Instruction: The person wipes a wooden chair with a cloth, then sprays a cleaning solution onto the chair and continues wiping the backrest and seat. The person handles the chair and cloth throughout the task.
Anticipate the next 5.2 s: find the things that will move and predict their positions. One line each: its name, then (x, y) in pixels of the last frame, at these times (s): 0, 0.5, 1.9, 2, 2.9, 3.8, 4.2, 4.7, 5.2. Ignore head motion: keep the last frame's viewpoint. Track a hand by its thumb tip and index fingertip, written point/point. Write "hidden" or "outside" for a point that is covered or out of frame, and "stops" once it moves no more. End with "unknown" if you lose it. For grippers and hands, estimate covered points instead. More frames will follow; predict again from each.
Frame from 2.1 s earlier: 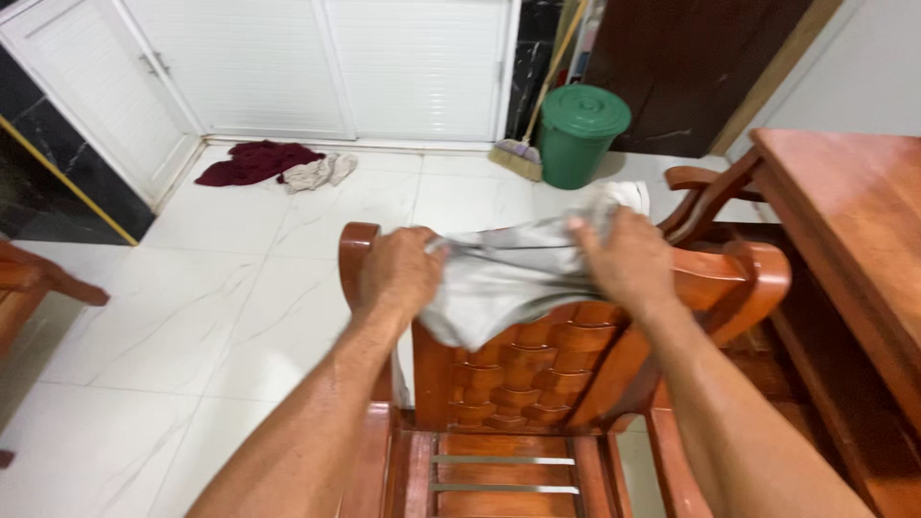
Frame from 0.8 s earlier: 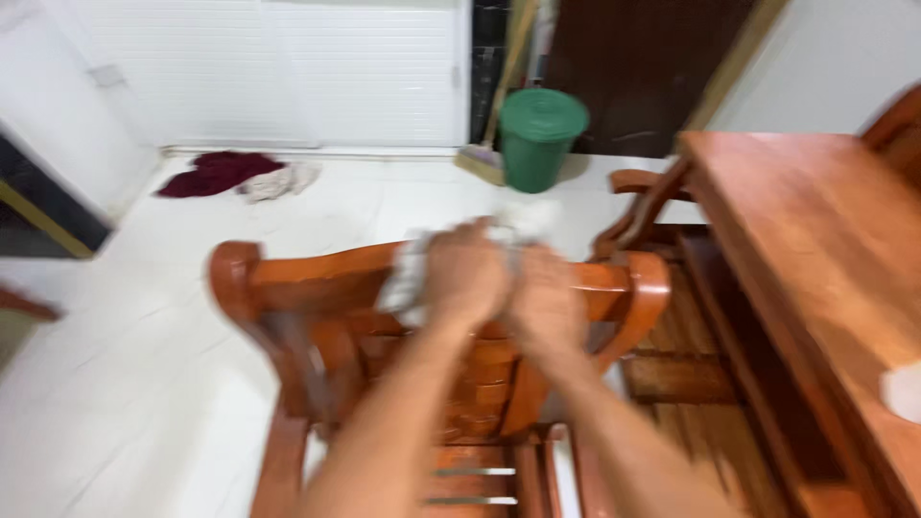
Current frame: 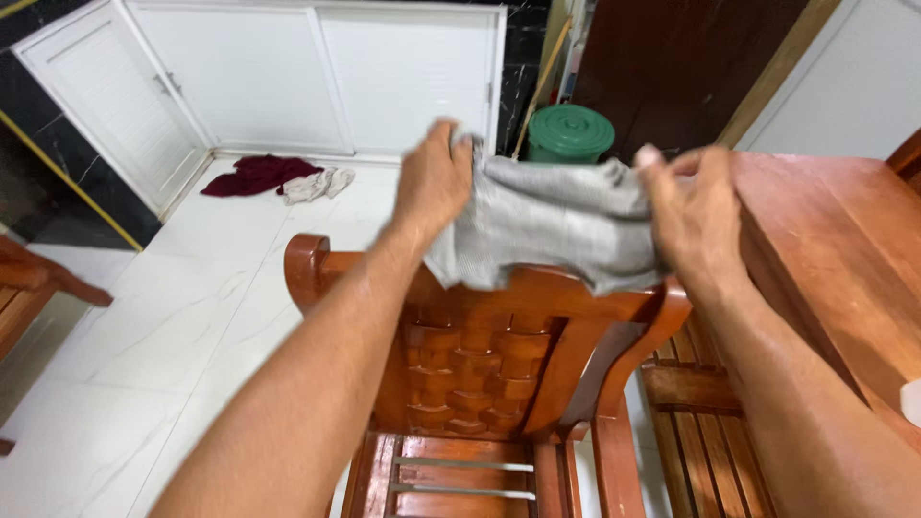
light grey cleaning cloth: (550, 224) (511, 270) (396, 263) (406, 256) (613, 305) (645, 299) (641, 260) (519, 278) (439, 293)
left hand: (466, 140)/(456, 130) (492, 233)/(468, 222) (380, 249)/(382, 237) (393, 247)/(387, 232) (628, 316)/(613, 288) (625, 266)/(620, 271) (637, 270)/(620, 263) (505, 288)/(512, 273) (415, 300)/(398, 285)
right hand: (654, 162)/(675, 179) (532, 251)/(552, 238) (392, 256)/(410, 238) (406, 252)/(418, 227) (652, 331)/(644, 316) (652, 253)/(664, 250) (651, 270)/(669, 254) (508, 319)/(529, 302) (462, 339)/(459, 307)

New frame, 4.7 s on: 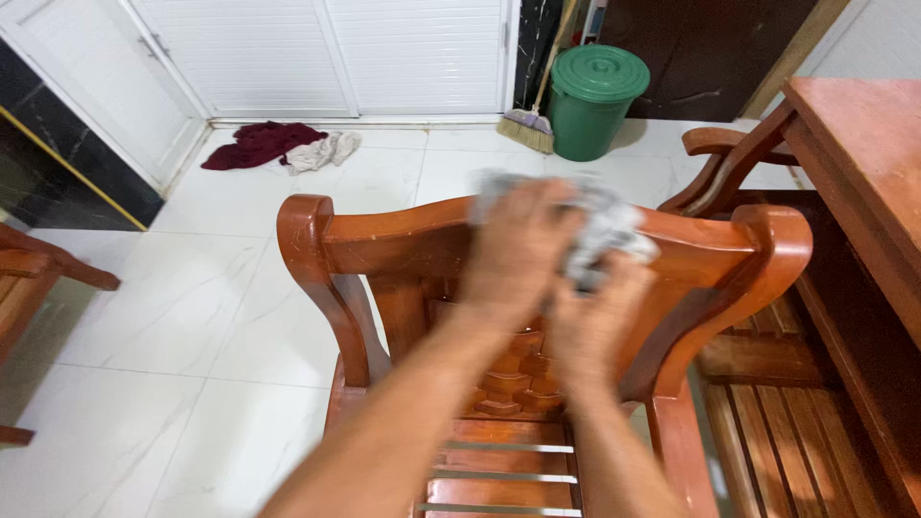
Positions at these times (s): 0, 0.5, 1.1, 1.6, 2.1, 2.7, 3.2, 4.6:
light grey cleaning cloth: (583, 223) (481, 247) (451, 229) (449, 249) (688, 250) (666, 224) (584, 258) (586, 305)
left hand: (567, 236)/(576, 216) (453, 256)/(431, 239) (424, 263)/(418, 246) (458, 291)/(438, 266) (682, 284)/(696, 261) (643, 260)/(654, 226) (564, 282)/(554, 260) (568, 305)/(576, 289)
right hand: (567, 275)/(595, 252) (509, 301)/(505, 264) (458, 259)/(463, 227) (463, 294)/(451, 258) (700, 284)/(736, 252) (694, 269)/(726, 209) (594, 310)/(606, 267) (601, 308)/(633, 296)

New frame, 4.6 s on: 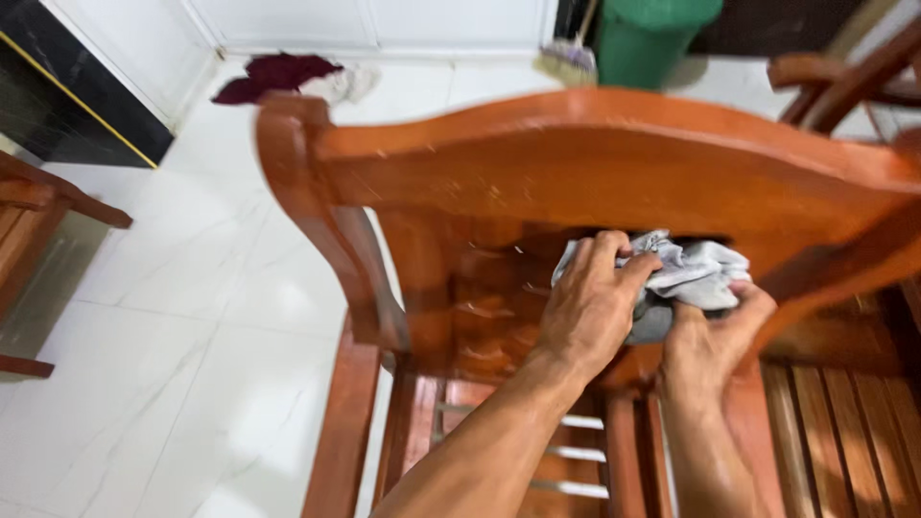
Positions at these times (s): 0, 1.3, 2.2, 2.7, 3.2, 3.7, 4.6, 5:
light grey cleaning cloth: (665, 278) (480, 380) (447, 326) (467, 378) (418, 200) (441, 332) (500, 222) (509, 274)
left hand: (642, 275)/(657, 255) (462, 393)/(464, 381) (415, 343)/(410, 334) (479, 400)/(463, 373) (414, 249)/(383, 214) (439, 359)/(417, 339) (510, 256)/(493, 217) (530, 314)/(518, 274)
right hand: (682, 282)/(730, 268) (492, 394)/(459, 371) (446, 373)/(435, 327) (483, 408)/(484, 378) (434, 258)/(416, 210) (446, 363)/(440, 334) (536, 261)/(536, 213) (557, 323)/(552, 276)

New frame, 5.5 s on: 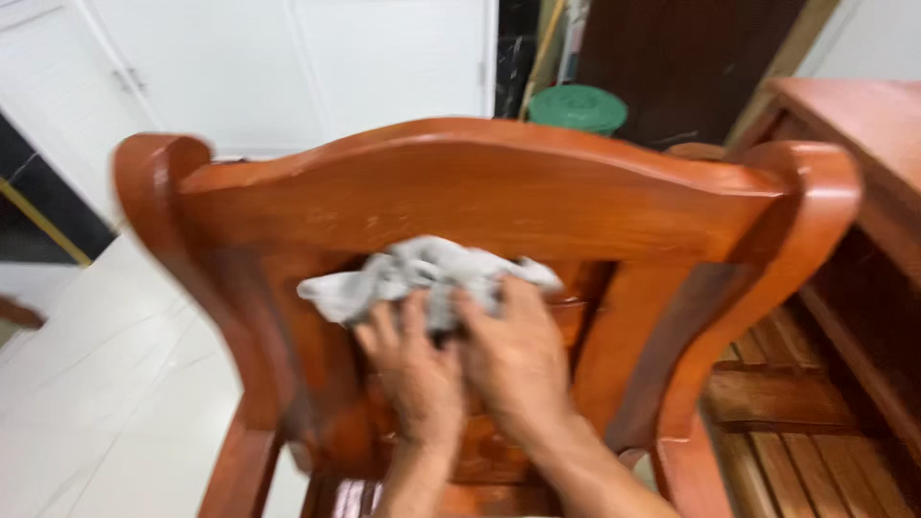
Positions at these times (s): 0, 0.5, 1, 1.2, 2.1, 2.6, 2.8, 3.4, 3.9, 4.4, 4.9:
light grey cleaning cloth: (429, 281) (562, 274) (475, 397) (556, 365) (552, 452) (543, 485) (658, 399) (685, 393) (688, 418) (785, 299) (724, 392)
left hand: (447, 330)/(427, 288) (551, 324)/(554, 282) (472, 438)/(457, 401) (577, 398)/(562, 357) (557, 477)/(565, 451) (551, 485)/(543, 461) (647, 414)/(628, 384) (697, 425)/(696, 391) (671, 428)/(668, 392) (764, 355)/(735, 287) (715, 388)/(683, 338)
right hand: (469, 332)/(456, 288) (597, 333)/(600, 277) (501, 435)/(485, 392) (605, 413)/(608, 363) (569, 473)/(587, 463) (572, 501)/(573, 475) (677, 424)/(694, 396) (718, 418)/(729, 381) (711, 427)/(717, 400) (808, 342)/(833, 293) outside

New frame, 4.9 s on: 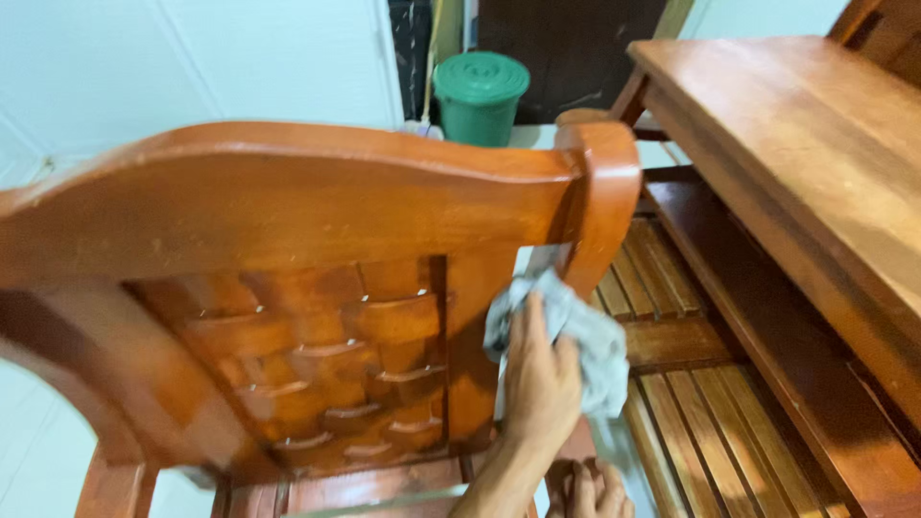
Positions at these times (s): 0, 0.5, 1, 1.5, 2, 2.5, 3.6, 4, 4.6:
light grey cleaning cloth: (573, 338) (508, 388) (351, 426) (309, 512) (383, 407) (378, 336) (346, 397) (332, 381) (245, 372)
left hand: (564, 335)/(535, 290) (476, 399)/(487, 348) (322, 383)/(333, 350) (268, 395)/(308, 346) (199, 366)/(205, 346) (74, 251)/(119, 281) (82, 268)/(140, 296) (97, 270)/(144, 305) (98, 276)/(144, 318)
right hand: (569, 482)/(584, 468) (567, 411)/(582, 384) (398, 391)/(402, 395) (318, 459)/(335, 442) (446, 360)/(437, 354) (394, 262)/(420, 250) (348, 380)/(363, 353) (368, 274)/(394, 266) (194, 346)/(204, 319)

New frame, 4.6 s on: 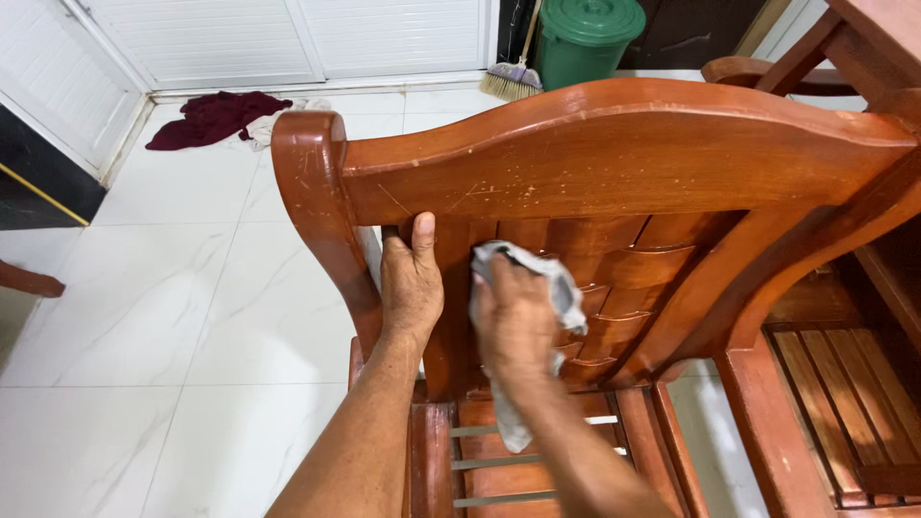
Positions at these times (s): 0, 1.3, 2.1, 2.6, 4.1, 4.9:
light grey cleaning cloth: (535, 305) (516, 321) (525, 325) (516, 334) (513, 342) (486, 321)
right hand: (491, 281)/(493, 258) (542, 293)/(541, 260) (533, 275)/(543, 254) (545, 290)/(535, 253) (483, 334)/(476, 331) (463, 318)/(476, 292)

